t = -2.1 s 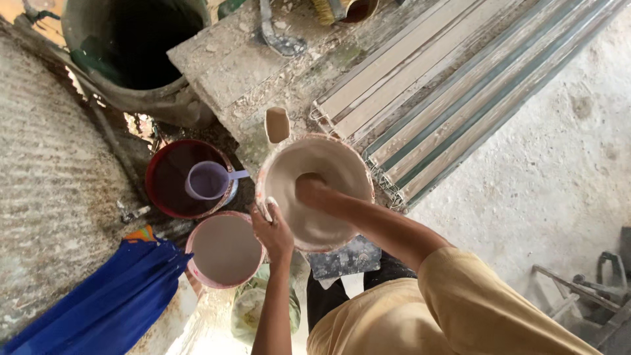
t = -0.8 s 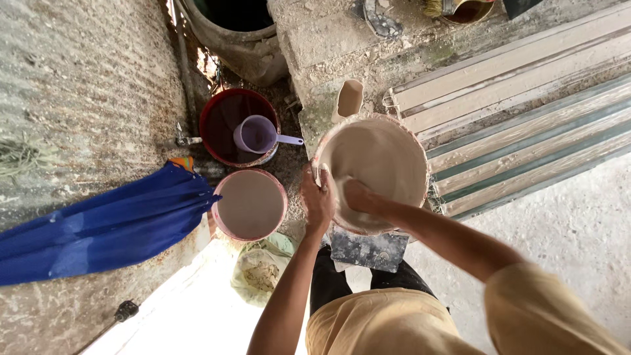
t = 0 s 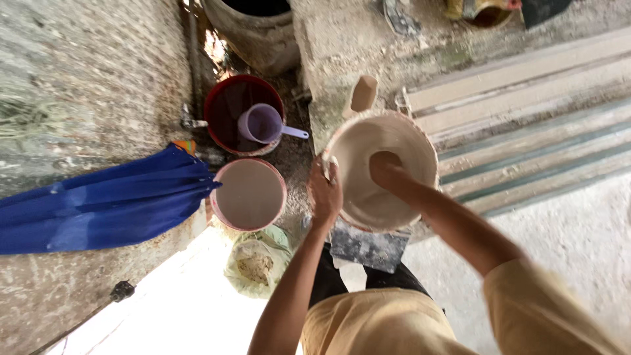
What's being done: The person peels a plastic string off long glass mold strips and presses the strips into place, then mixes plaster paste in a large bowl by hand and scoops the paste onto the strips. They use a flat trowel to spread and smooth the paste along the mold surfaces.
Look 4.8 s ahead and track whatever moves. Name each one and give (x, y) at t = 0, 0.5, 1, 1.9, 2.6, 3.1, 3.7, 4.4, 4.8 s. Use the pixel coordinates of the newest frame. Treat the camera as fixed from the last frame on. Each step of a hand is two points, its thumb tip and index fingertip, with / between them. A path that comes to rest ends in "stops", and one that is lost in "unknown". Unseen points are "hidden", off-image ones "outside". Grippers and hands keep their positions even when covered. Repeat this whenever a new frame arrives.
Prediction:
large pink plaster mixing bucket: (381, 171) (382, 170) (384, 166) (361, 161) (368, 149) (385, 146) (465, 130) (574, 94) outside
left hand: (332, 162)/(325, 153) (332, 162)/(326, 149) (331, 157)/(319, 147) (333, 187)/(325, 188) (348, 171)/(345, 178) (371, 164)/(368, 170) (465, 142)/(468, 149) (588, 114)/(600, 117) outside
right hand: (357, 175)/(368, 167) (382, 205)/(391, 192) (348, 157)/(363, 146) (391, 136)/(393, 132) (390, 130)/(394, 129) (401, 129)/(407, 130) (465, 107)/(468, 106) (569, 74)/(569, 73) outside

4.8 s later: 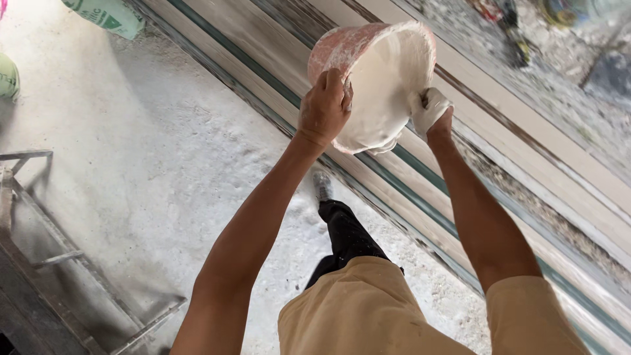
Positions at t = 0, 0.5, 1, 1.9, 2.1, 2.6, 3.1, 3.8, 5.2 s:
large pink plaster mixing bucket: (373, 86) (472, 165) (583, 249) outside outside outside (600, 287) (386, 110) outside
left hand: (346, 90)/(338, 82) (459, 176)/(456, 174) (570, 270)/(572, 273) outside outside outside (579, 320)/(580, 323) (363, 141)/(355, 142) outside
right hand: (412, 92)/(417, 102) (507, 164)/(511, 172) (611, 243)/(607, 249) outside outside outside (616, 300)/(605, 302) (417, 132)/(415, 141) outside

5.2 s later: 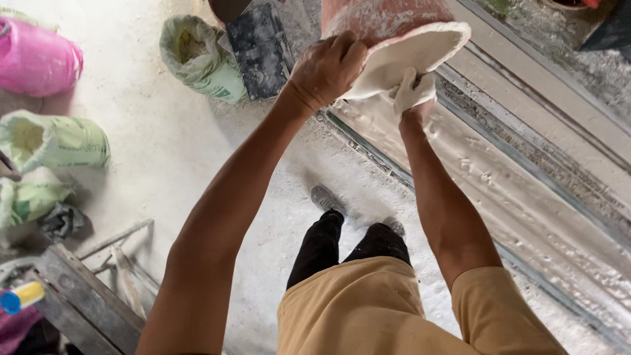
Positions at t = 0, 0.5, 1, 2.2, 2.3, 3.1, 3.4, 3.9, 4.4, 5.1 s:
large pink plaster mixing bucket: (394, 41) (473, 76) outside (357, 21) (333, 9) (333, 48) (328, 61) (329, 67) (311, 21) (299, 27)
left hand: (361, 55)/(354, 54) (441, 126)/(436, 126) (618, 238)/(626, 241) (307, 13)/(298, 12) (279, 2)/(267, 2) (301, 19)/(299, 7) (309, 36)/(308, 24) (316, 27)/(317, 11) outside outside
right hand: (411, 61)/(408, 75) (477, 113)/(473, 125) (623, 224)/(611, 226) (403, 66)/(404, 69) (345, 40)/(346, 43) (331, 62)/(334, 63) (329, 53)/(325, 53) (311, 10)/(309, 4) (383, 107)/(385, 89) (495, 172)/(486, 180)

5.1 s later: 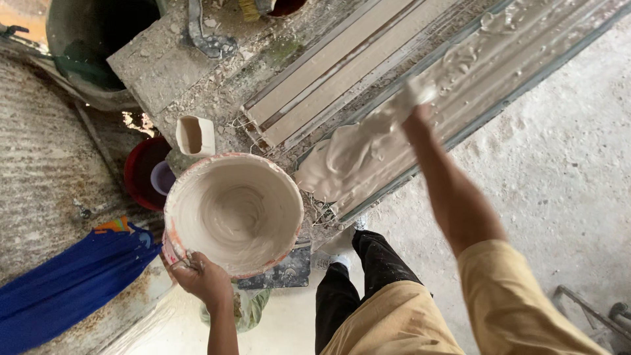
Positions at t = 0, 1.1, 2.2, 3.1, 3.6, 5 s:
large pink plaster mixing bucket: (233, 214) (264, 191) (273, 192) (244, 184) (242, 197) (269, 195)
left hand: (195, 253)/(175, 248) (219, 205)/(213, 207) (243, 189)/(232, 185) (195, 202)/(190, 205) (195, 223)/(193, 229) (237, 197)/(228, 184)
right hand: (405, 73)/(408, 78) (266, 216)/(263, 211) (275, 173)/(276, 171) (338, 163)/(342, 170) (372, 130)/(374, 135) (260, 192)/(265, 186)

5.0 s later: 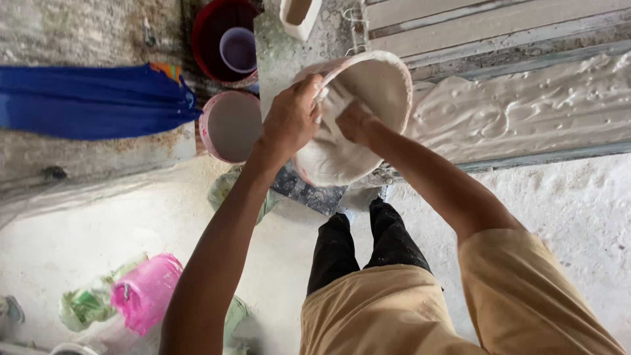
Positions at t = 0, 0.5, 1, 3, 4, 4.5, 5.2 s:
large pink plaster mixing bucket: (352, 118) (355, 124) (349, 111) (326, 113) outside outside hidden
dark flat rectangular trowel: (308, 190) (308, 190) (308, 190) (308, 190) (308, 190) (308, 190) (273, 186)
left hand: (318, 104)/(318, 84) (342, 112)/(338, 91) (303, 96)/(300, 84) (271, 120)/(266, 106) outside (255, 164)/(233, 167) (298, 202)/(292, 201)
right hand: (324, 114)/(332, 111) (320, 136)/(320, 140) (438, 113)/(418, 117) (407, 120)/(389, 127) (483, 167)/(490, 180) (446, 109)/(442, 113) (403, 107)/(397, 101)

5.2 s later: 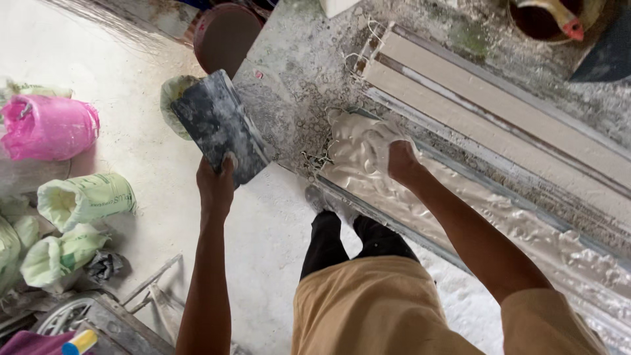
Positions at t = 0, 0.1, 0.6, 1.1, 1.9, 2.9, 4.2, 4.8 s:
dark flat rectangular trowel: (220, 128) (221, 142) (245, 185) (259, 173) (265, 149) (406, 119) (356, 126) (402, 118)
left hand: (230, 157)/(227, 152) (231, 168)/(226, 163) (252, 213)/(247, 211) (262, 203)/(256, 192) (259, 174)/(250, 164) (344, 112)/(335, 87) (372, 140)/(371, 126) (345, 105)/(347, 110)
right hand: (366, 148)/(366, 141) (354, 148)/(348, 132) (358, 150)/(353, 129) (375, 158)/(371, 142) (362, 133)/(361, 134) (434, 140)/(427, 121) (385, 118)/(366, 118) (435, 113)/(414, 108)

